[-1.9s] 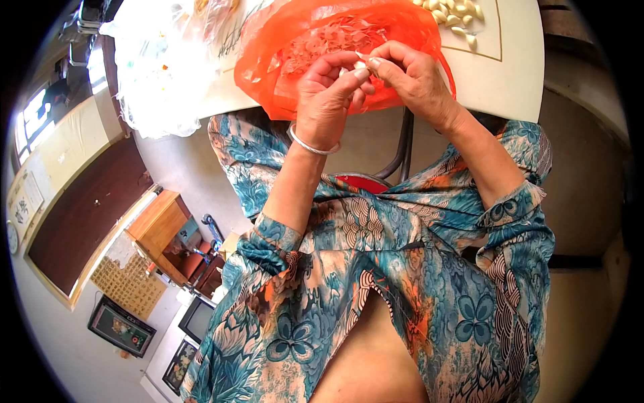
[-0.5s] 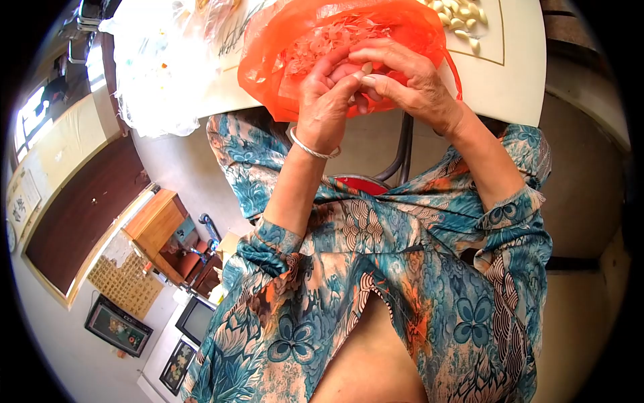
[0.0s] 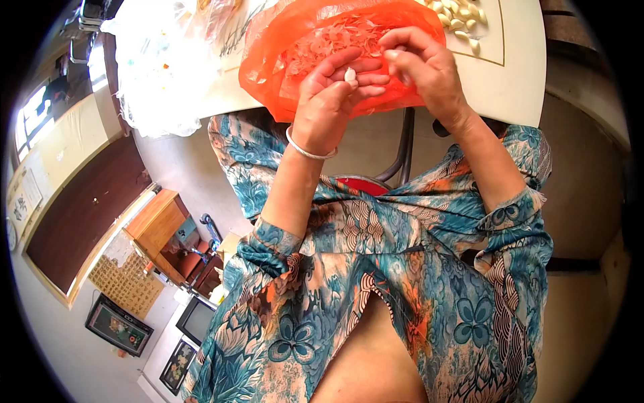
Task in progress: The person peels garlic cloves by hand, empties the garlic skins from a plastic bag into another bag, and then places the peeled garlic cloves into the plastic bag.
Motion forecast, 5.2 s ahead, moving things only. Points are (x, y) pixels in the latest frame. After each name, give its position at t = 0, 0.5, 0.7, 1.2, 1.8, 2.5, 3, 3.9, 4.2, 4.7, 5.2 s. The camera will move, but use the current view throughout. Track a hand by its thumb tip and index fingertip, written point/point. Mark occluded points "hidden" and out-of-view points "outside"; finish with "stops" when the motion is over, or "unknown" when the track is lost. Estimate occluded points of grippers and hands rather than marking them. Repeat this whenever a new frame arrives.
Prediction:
garlic clove: (350, 77) (365, 72) (365, 71) (368, 71) (356, 67) (367, 70) (362, 69) (365, 69) (366, 73) (367, 75) (363, 68)
left hand: (356, 79)/(360, 48) (363, 83)/(361, 61) (362, 81)/(359, 66) (365, 77)/(361, 71) (361, 73)/(352, 64) (363, 74)/(364, 66) (353, 72)/(350, 57) (357, 70)/(360, 59) (359, 73)/(361, 61) (356, 76)/(363, 63) (353, 70)/(354, 56)
right hand: (393, 53)/(382, 48) (375, 76)/(373, 71) (377, 74)/(371, 68) (376, 71)/(372, 73) (380, 70)/(380, 72) (383, 71)/(374, 65) (381, 73)/(374, 70) (380, 75)/(375, 73) (380, 77)/(374, 76) (380, 77)/(375, 77) (379, 76)/(374, 69)

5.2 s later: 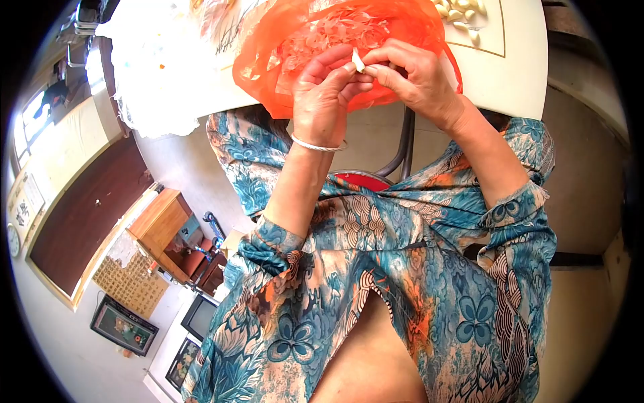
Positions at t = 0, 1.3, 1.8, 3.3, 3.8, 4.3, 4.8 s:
left hand: (349, 64)/(349, 50) (337, 64)/(345, 55) (347, 67)/(352, 55) (346, 71)/(349, 54) (341, 60)/(349, 50) (364, 38)/(371, 36) (323, 136)/(329, 132)
right hand: (375, 69)/(369, 63) (392, 49)/(395, 48) (380, 60)/(374, 53) (386, 50)/(383, 39) (414, 18)/(380, 16) (396, 38)/(384, 28) (481, 3)/outside

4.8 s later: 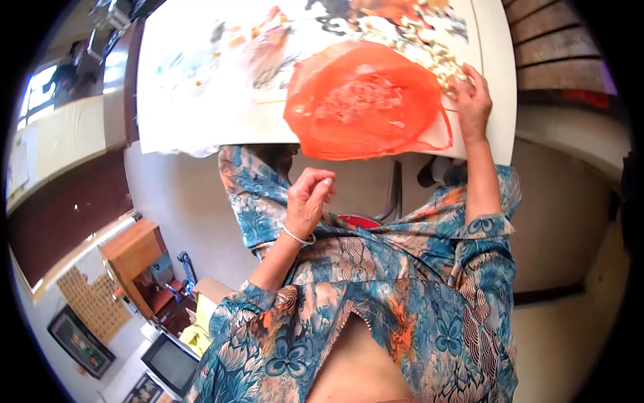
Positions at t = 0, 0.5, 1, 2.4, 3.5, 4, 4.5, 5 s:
red plastic bag: (362, 101) (362, 101) (348, 98) (270, 188) (214, 173) (218, 97) (225, 78) (213, 74)
left hand: (328, 180)/(333, 178) (309, 180)/(312, 173) (337, 144)/(328, 122) (285, 211)/(289, 202) (217, 188)/(220, 167) (203, 122)/(214, 110) (221, 94)/(230, 86) (211, 93)/(218, 81)
right hand: (457, 79)/(461, 65) (459, 83)/(458, 71) (417, 98)/(422, 80) (288, 212)/(272, 198) (230, 156)/(218, 150) (249, 73)/(257, 65) (256, 76)/(256, 60) (254, 80)/(247, 73)

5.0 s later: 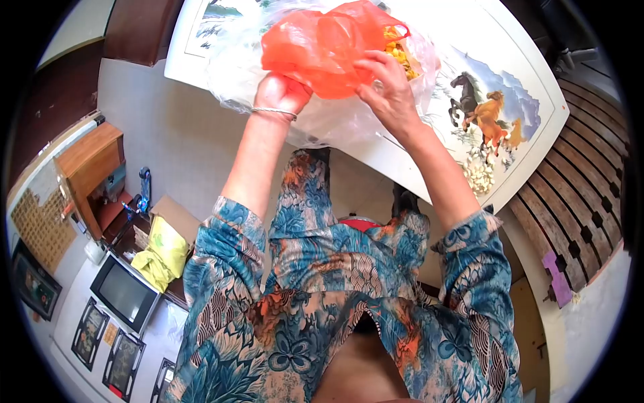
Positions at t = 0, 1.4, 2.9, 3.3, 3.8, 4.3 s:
red plastic bag: (327, 48) (322, 58) (337, 73) (338, 81) (326, 94) (327, 138)
left hand: (287, 51)/(303, 39) (269, 71)/(278, 76) (262, 59)/(271, 44) (259, 73)/(265, 65) (242, 89)/(242, 64) (165, 85)/(168, 56)
right hand: (366, 83)/(362, 69) (402, 53)/(401, 44) (408, 45)/(402, 33) (408, 53)/(398, 42) (400, 60)/(392, 51) (483, 124)/(470, 115)

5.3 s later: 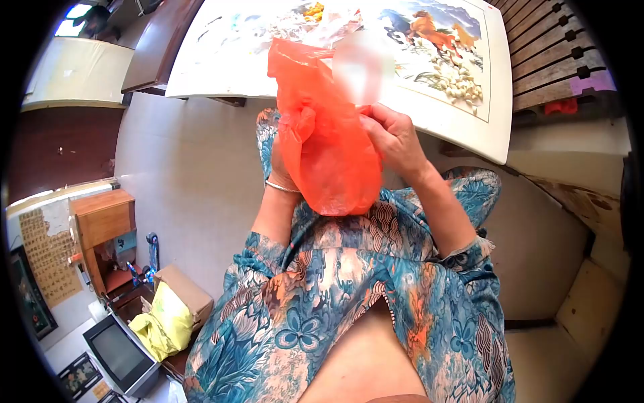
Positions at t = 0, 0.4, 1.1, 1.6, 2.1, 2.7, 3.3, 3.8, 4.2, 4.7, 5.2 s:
red plastic bag: (327, 136) (370, 115) (348, 121) (332, 115) (309, 108) (326, 160) (282, 139) (267, 161) (304, 109) (315, 100) (311, 66)
clear plastic bag with scraps: (282, 35) (282, 35) (282, 35) (282, 35) (282, 35) (282, 35) (282, 35) (294, 56) (361, 69) (372, 81) (311, 80)
left hand: (309, 115)/(315, 102) (330, 127)/(322, 101) (290, 113)/(293, 97) (276, 119)/(281, 99) (215, 142)/(199, 134) (331, 138)/(341, 131) (239, 118)/(248, 112) (224, 150)/(236, 138) (251, 95)/(261, 84) (272, 77)/(280, 69) (265, 61)/(274, 52)
right hand: (362, 119)/(355, 115) (380, 106)/(375, 108) (457, 114)/(436, 111) (422, 103)/(416, 87) (362, 93)/(355, 89) (363, 136)/(353, 114) (342, 50)/(341, 33) (385, 78)/(388, 80) (415, 123)/(416, 115) (340, 46)/(336, 36) (328, 36)/(346, 18)

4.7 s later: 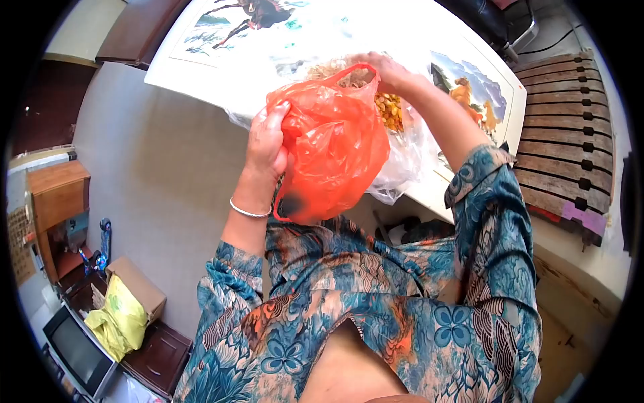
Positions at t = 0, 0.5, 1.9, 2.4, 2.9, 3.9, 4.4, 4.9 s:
red plastic bag: (330, 143) (338, 106) (345, 105) (340, 90) (395, 75) (380, 67) (377, 79) (402, 73)
clear plastic bag with scraps: (392, 136) (348, 138) (348, 138) (348, 138) (348, 138) (348, 138) (348, 138) (349, 122)
left hand: (288, 102)/(298, 93) (286, 82)/(297, 71) (289, 67)/(325, 54) (292, 52)/(296, 38) (328, 64)/(305, 39) (297, 73)/(294, 63) (302, 86)/(281, 67) (302, 134)/(309, 131)
right hand: (360, 76)/(357, 62) (373, 82)/(389, 59) (382, 101)/(373, 92) (401, 102)/(397, 91) (441, 82)/(422, 71) (454, 87)/(447, 74) (455, 91)/(447, 81) (492, 89)/(488, 76)

